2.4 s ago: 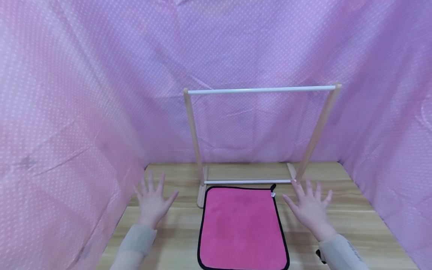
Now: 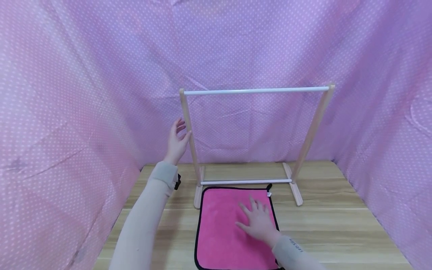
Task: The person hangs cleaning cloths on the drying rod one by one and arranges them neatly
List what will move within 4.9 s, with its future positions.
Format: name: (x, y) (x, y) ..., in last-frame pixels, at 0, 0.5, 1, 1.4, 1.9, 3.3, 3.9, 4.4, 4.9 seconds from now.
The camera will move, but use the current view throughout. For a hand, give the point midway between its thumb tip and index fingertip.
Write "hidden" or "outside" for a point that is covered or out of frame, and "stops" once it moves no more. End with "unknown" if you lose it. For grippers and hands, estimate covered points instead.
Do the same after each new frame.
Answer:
right hand: (236, 215) (233, 218) (229, 230) (230, 234) (229, 235) (231, 236) (233, 235) (237, 236) (236, 233)

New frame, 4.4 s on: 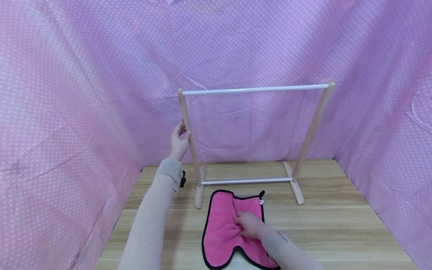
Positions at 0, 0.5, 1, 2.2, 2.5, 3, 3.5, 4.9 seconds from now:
pink cleaning cloth with black trim: (238, 227) (238, 226) (238, 225) (235, 216) (235, 211) (234, 205) (233, 194) (224, 146)
right hand: (237, 236) (237, 232) (234, 228) (231, 217) (231, 212) (231, 204) (232, 192) (228, 143)

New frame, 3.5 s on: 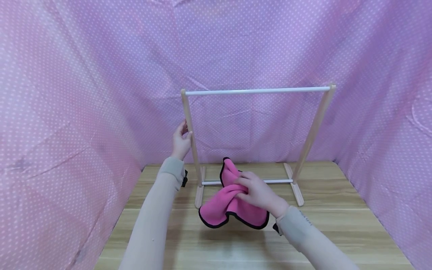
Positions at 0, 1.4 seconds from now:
pink cleaning cloth with black trim: (234, 194) (227, 146)
right hand: (233, 191) (230, 143)

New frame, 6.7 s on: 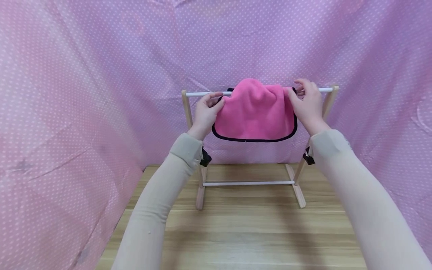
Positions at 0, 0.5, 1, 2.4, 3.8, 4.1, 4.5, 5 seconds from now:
pink cleaning cloth with black trim: (256, 107) (255, 107) (239, 96) (240, 107) (244, 108) (245, 108) (250, 109) (252, 107)
left hand: (223, 95) (216, 88) (187, 77) (189, 100) (193, 110) (194, 111) (197, 111) (199, 111)
right hand: (292, 83) (287, 91) (284, 81) (287, 98) (294, 99) (296, 96) (302, 97) (304, 101)

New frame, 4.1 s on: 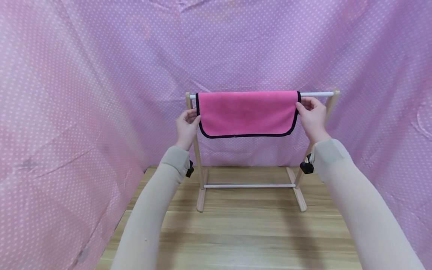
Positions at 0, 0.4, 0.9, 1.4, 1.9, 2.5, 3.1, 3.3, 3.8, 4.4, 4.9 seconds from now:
left hand: (197, 113) (201, 113) (203, 113) (208, 117) (209, 121) (209, 130) stops
right hand: (298, 100) (304, 100) (306, 105) (298, 113) (296, 115) (297, 125) (297, 126) stops

